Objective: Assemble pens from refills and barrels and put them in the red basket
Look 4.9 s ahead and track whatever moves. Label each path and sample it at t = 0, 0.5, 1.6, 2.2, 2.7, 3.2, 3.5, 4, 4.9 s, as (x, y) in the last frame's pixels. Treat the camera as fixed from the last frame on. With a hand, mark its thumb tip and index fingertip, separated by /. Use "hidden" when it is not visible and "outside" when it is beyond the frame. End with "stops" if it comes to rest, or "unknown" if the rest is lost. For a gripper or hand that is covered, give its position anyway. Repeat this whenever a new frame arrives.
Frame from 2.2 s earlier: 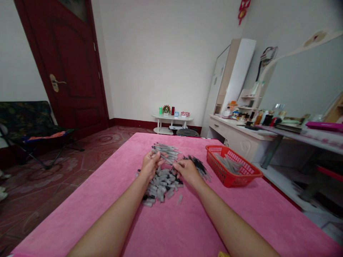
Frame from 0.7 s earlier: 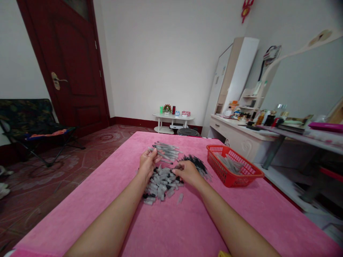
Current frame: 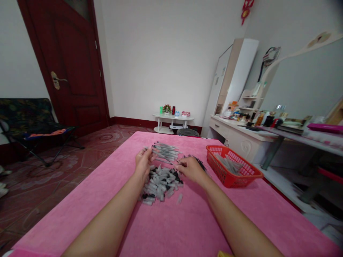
translucent grey pen barrel: (147, 149) (152, 150) (224, 157) hidden hidden hidden hidden hidden hidden
left hand: (151, 147)/(151, 149) (157, 148)/(157, 149) (165, 164)/(166, 159) (159, 166)/(162, 165) (159, 167)/(163, 166) (162, 162)/(167, 161) (167, 164)/(174, 163) (169, 166)/(172, 164) (167, 164)/(170, 164)
right hand: (177, 167)/(180, 173) (189, 162)/(193, 164) (217, 153)/(226, 160) (197, 157)/(198, 158) (178, 172)/(178, 172) (179, 167)/(180, 163) (178, 164)/(178, 174) (179, 163)/(181, 173) (177, 167)/(178, 167)

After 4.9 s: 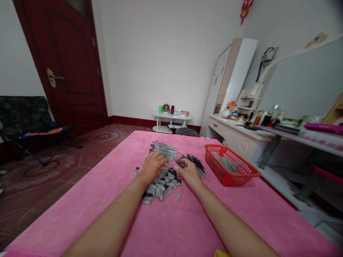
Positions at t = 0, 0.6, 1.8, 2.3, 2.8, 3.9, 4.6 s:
translucent grey pen barrel: (169, 162) (168, 164) (165, 164) (169, 165) (195, 165) (223, 148) hidden
thin black pen refill: hidden (177, 168) (187, 166) hidden hidden hidden hidden
left hand: (165, 163)/(168, 163) (166, 163)/(168, 163) (164, 162)/(166, 162) (165, 162)/(166, 162) (157, 158)/(160, 156) (153, 154)/(153, 154) (150, 159)/(150, 163)
right hand: (176, 166)/(176, 166) (176, 167)/(176, 166) (187, 168)/(186, 169) (180, 171)/(180, 170) (194, 167)/(195, 170) (222, 149)/(223, 149) (169, 158)/(167, 156)

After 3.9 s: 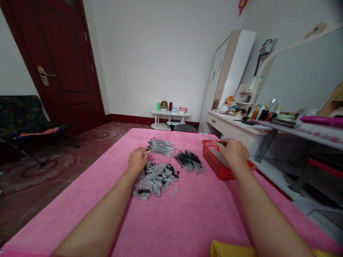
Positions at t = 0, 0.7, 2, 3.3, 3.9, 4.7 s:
translucent grey pen barrel: hidden (160, 152) (163, 159) stops
left hand: (150, 151)/(150, 150) (148, 156)/(147, 159) (162, 160)/(165, 159) (160, 157)/(158, 163) (159, 159)/(159, 161) (163, 159)/(160, 162)
right hand: (219, 144)/(219, 143) (167, 154)/(164, 152) (164, 160)/(168, 167) (167, 159)/(165, 160) (165, 160)/(168, 165) (167, 159)/(167, 163)

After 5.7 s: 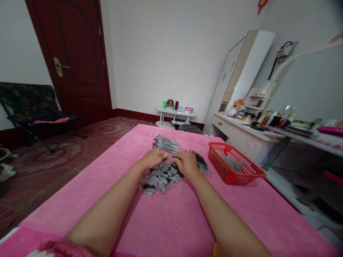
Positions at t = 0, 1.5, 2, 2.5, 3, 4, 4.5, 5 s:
translucent grey pen barrel: (168, 156) (163, 148) (163, 150) (163, 149) (151, 145) (142, 144) (146, 145) (147, 145)
thin black pen refill: hidden hidden hidden hidden (178, 158) (200, 165) hidden hidden
left hand: (166, 156)/(162, 162) (161, 143)/(160, 142) (161, 143)/(160, 142) (161, 143)/(160, 142) (155, 143)/(154, 143) (143, 141)/(143, 142) (147, 142)/(147, 143) (149, 143)/(148, 144)
right hand: (174, 159)/(173, 160) (174, 154)/(173, 158) (173, 156)/(173, 159) (172, 155)/(172, 159) (175, 159)/(175, 158) (200, 162)/(204, 162) unknown

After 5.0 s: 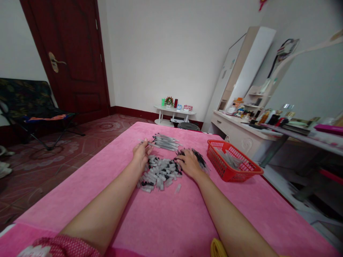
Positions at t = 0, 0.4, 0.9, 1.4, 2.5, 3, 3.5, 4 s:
translucent grey pen barrel: (145, 143) (146, 143) (153, 142) (189, 135) hidden hidden hidden hidden
translucent grey pen barrel: hidden hidden hidden hidden (162, 148) (163, 150) (164, 149) (154, 144)
left hand: (147, 140)/(147, 141) (147, 140)/(147, 141) (159, 139)/(158, 140) (162, 140)/(161, 139) (148, 146)/(150, 148) (152, 139)/(155, 144) (159, 139)/(158, 140) (155, 138)/(155, 141)
right hand: (179, 159)/(176, 158) (189, 159)/(186, 156) (186, 153)/(185, 152) (193, 147)/(193, 145) (170, 150)/(170, 149) (166, 150)/(167, 154) (166, 158)/(168, 164) (162, 158)/(163, 156)

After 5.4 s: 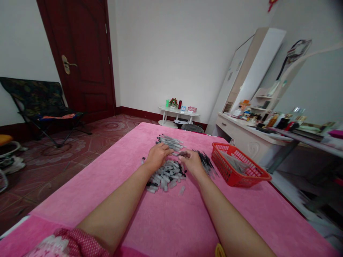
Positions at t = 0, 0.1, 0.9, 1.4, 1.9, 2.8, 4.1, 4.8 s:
translucent grey pen barrel: (173, 153) (173, 153) (173, 154) (174, 155) (172, 154) (170, 153) (181, 151) (238, 148)
thin black pen refill: hidden hidden hidden hidden (181, 157) (209, 142) hidden hidden
left hand: (167, 154)/(174, 152) (167, 154)/(174, 152) (167, 155)/(174, 153) (168, 157)/(173, 157) (164, 154)/(170, 154) (161, 150)/(164, 148) (176, 155)/(181, 154) (142, 143)/(143, 143)
right hand: (179, 155)/(179, 157) (178, 156)/(178, 157) (179, 157)/(178, 159) (180, 159)/(179, 159) (181, 159)/(180, 155) (219, 143)/(220, 146) (183, 156)/(182, 153) (243, 146)/(245, 146)

